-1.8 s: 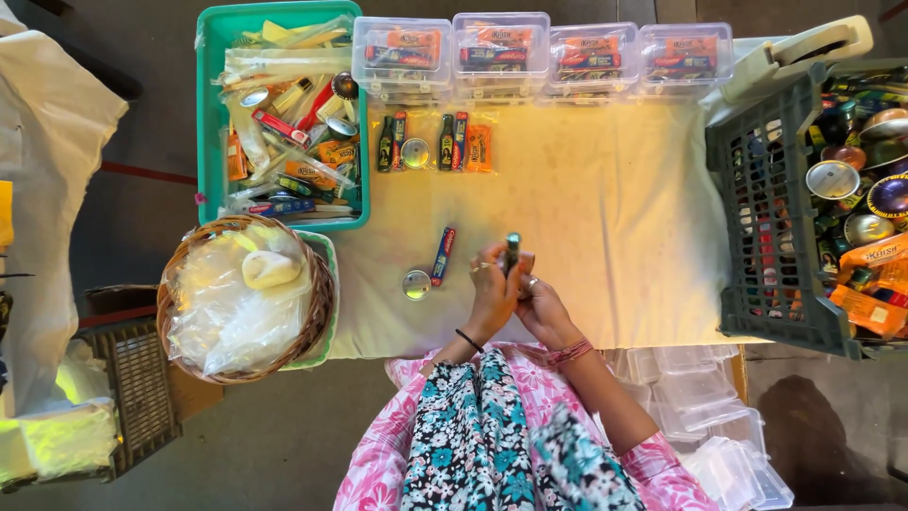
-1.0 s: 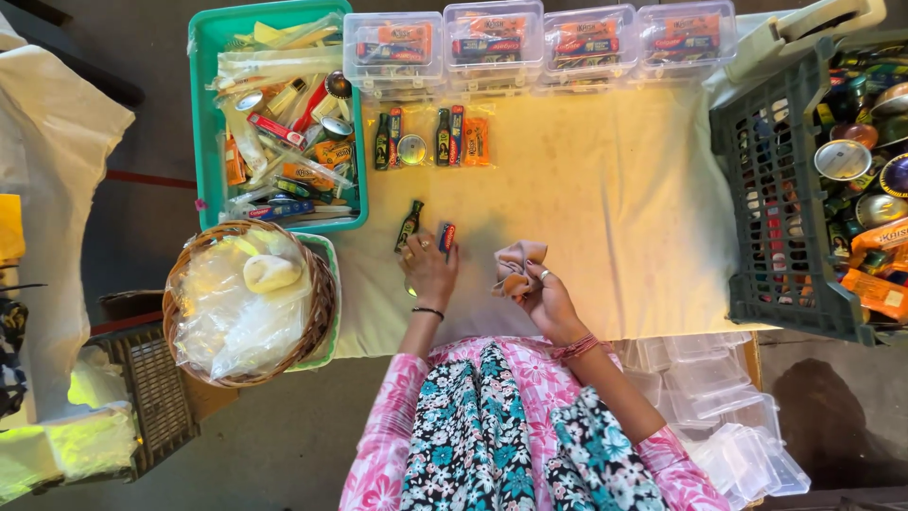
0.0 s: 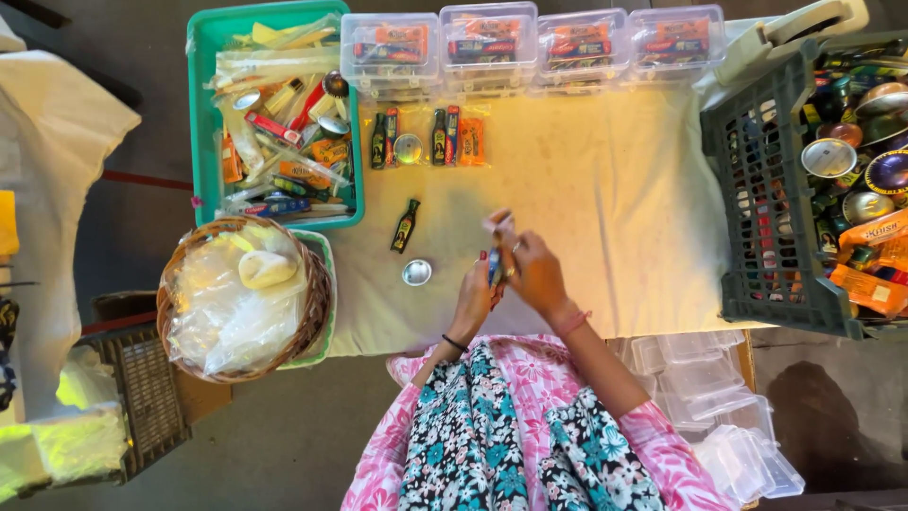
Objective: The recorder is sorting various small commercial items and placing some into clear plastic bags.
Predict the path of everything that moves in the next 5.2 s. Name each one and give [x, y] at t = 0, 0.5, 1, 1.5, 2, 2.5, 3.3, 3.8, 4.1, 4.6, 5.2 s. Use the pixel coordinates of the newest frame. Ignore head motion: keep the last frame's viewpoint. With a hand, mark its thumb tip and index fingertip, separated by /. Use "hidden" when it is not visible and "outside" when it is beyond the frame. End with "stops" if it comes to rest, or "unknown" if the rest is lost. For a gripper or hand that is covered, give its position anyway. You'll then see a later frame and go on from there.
small pinkish wiping cloth: [501, 230] [508, 243] [505, 271] [507, 268] [528, 240] [504, 254] [486, 275] [522, 239] [500, 255] [520, 244] [525, 250]
left hand: [477, 256]/[501, 280] [488, 265]/[507, 255] [482, 253]/[508, 272] [478, 254]/[508, 259] [488, 256]/[505, 263] [474, 246]/[503, 269] [449, 249]/[491, 246] [467, 256]/[498, 255] [456, 253]/[496, 260] [465, 250]/[498, 258] [491, 257]/[505, 261]
right hand: [503, 256]/[502, 240] [508, 286]/[505, 243] [512, 305]/[512, 298] [515, 299]/[513, 290] [525, 280]/[526, 263] [519, 296]/[510, 279] [503, 317]/[495, 305] [526, 287]/[511, 261] [514, 295]/[489, 258] [520, 267]/[520, 246] [521, 289]/[517, 272]

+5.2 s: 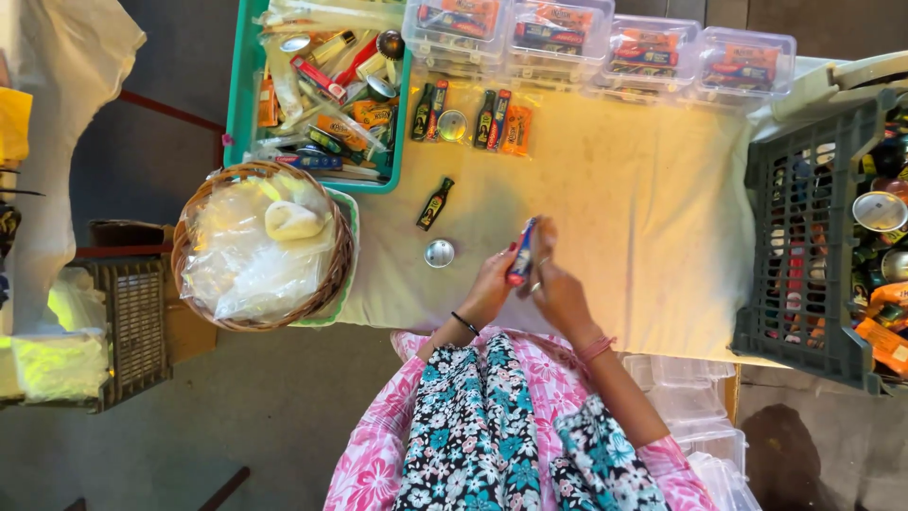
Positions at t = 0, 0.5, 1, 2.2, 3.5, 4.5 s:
miniature blue and red toothpaste box: [524, 253] [509, 242] [519, 237] [523, 267] [502, 243] [428, 189]
small round metal bowl: [438, 254] [438, 254] [438, 254] [438, 254] [438, 254] [486, 251]
small pinkish wiping cloth: [543, 244] [531, 241] [540, 257] [545, 237] [546, 260] [530, 259]
left hand: [507, 246]/[520, 252] [512, 241]/[521, 246] [524, 248]/[517, 239] [508, 246]/[525, 253] [502, 249]/[496, 244] [485, 254]/[477, 241]
right hand: [534, 282]/[532, 265] [525, 266]/[522, 253] [533, 268]/[531, 260] [549, 239]/[545, 221] [548, 255]/[543, 259] [541, 271]/[536, 251]

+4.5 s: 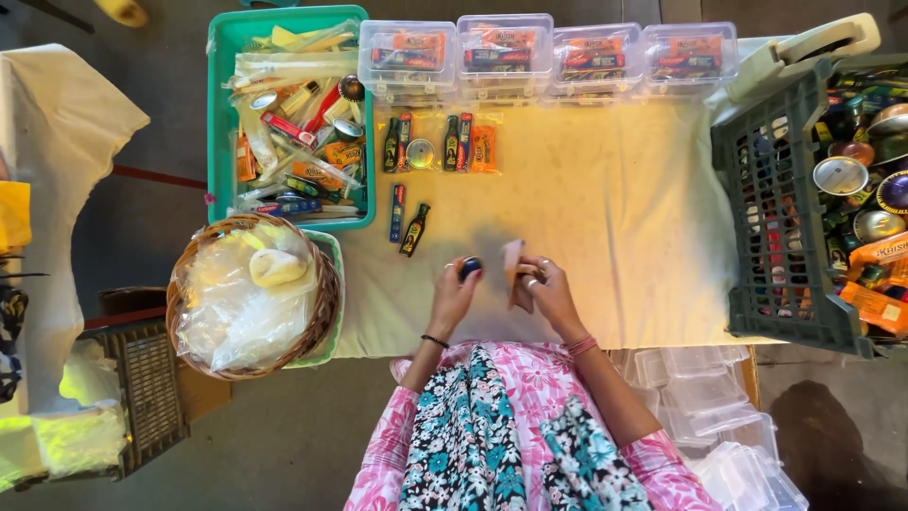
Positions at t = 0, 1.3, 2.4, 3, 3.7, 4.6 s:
small round metal bowl: [470, 268] [500, 267] [519, 268] [507, 287] [499, 274] hidden
small pinkish wiping cloth: [515, 270] [521, 257] [528, 260] [505, 260] [498, 263] [496, 251]
left hand: [471, 270]/[463, 259] [500, 268]/[504, 254] [513, 266]/[520, 254] [498, 273]/[503, 268] [492, 263]/[496, 256] [490, 244]/[506, 246]
right hand: [528, 280]/[520, 261] [520, 283]/[514, 252] [529, 270]/[526, 243] [515, 291]/[508, 266] [505, 276]/[504, 251] [503, 269]/[500, 259]

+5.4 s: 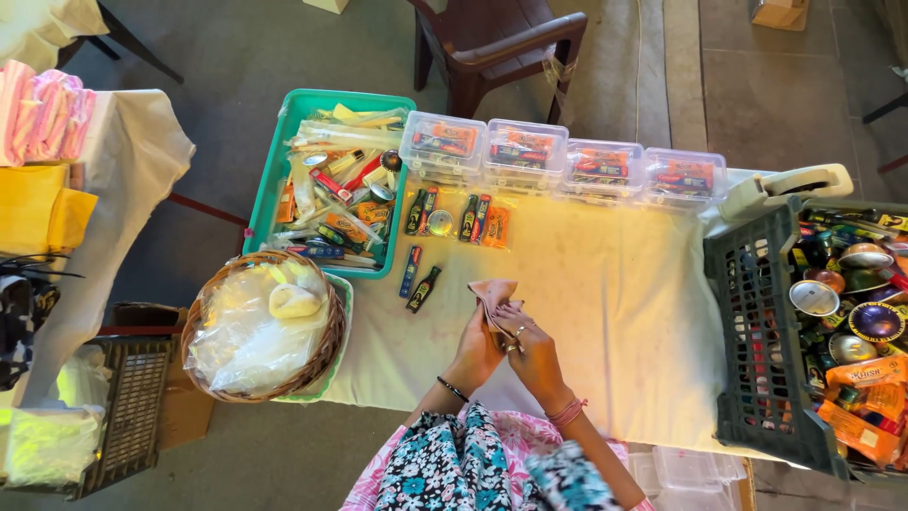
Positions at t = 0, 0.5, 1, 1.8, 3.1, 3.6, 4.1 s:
left hand: [480, 296]/[509, 288] [477, 300]/[508, 303] [485, 293]/[513, 290] [502, 297]/[521, 308] [503, 303]/[523, 296] [501, 307]/[516, 305] [499, 303]/[516, 305]

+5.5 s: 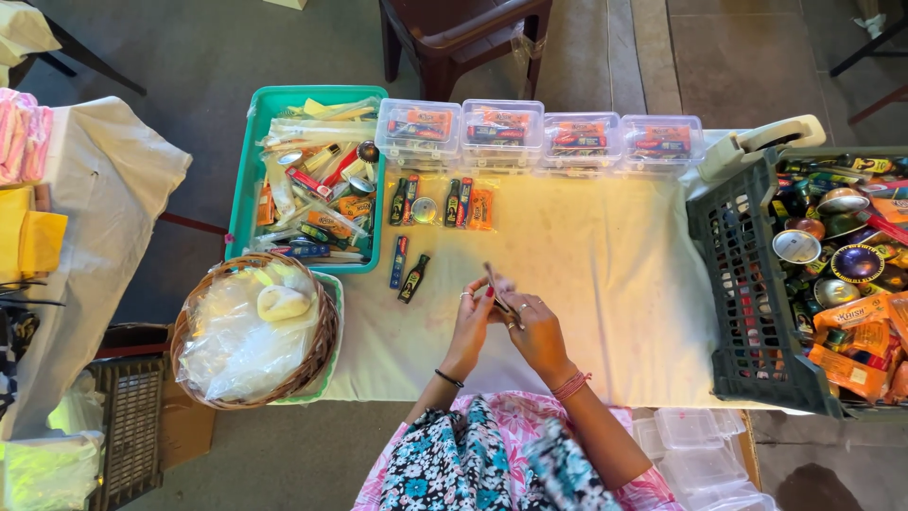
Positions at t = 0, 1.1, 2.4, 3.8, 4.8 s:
small round metal bowl: [487, 298] [499, 310] [502, 320] [493, 309] hidden
small pinkish wiping cloth: [501, 291] [513, 307] [508, 311] [494, 288] [517, 319]
left hand: [490, 291]/[490, 280] [499, 317]/[496, 294] [511, 322]/[512, 310] [483, 295]/[502, 287] [453, 312]/[442, 280]
right hand: [507, 316]/[504, 294] [522, 296]/[518, 294] [520, 299]/[516, 298] [507, 297]/[500, 291] [517, 307]/[513, 298]

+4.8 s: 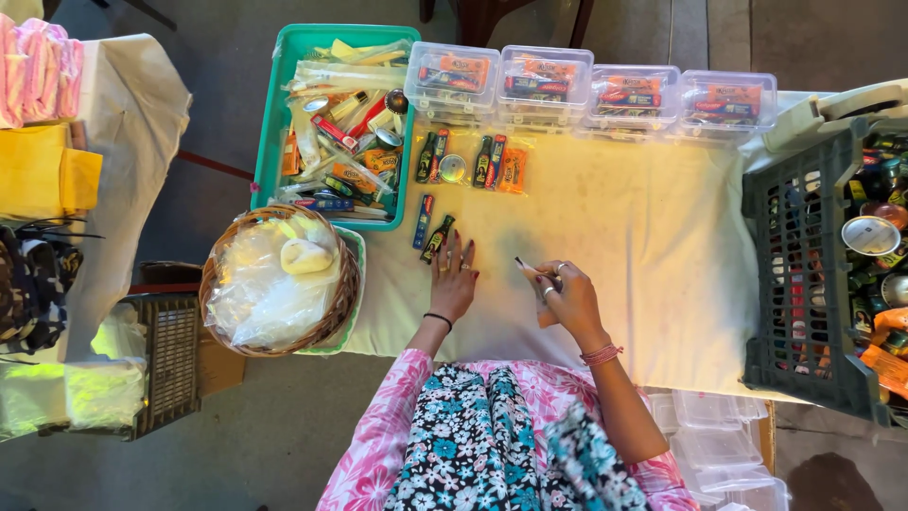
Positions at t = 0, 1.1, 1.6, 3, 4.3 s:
miniature blue and red toothpaste box: [423, 221] [428, 244] [422, 254] stops
small pinkish wiping cloth: [542, 291] [615, 251] stops
clear plastic bag: hidden hidden hidden [245, 273] [218, 230]
left hand: [477, 275]/[468, 242] [467, 282]/[442, 250] [430, 258]/[406, 234] [245, 250]/[239, 255] [266, 261]/[262, 261]
right hand: [544, 279]/[541, 269] [600, 287]/[609, 265] [604, 286]/[609, 265] [604, 288]/[607, 270] [595, 285]/[608, 268]

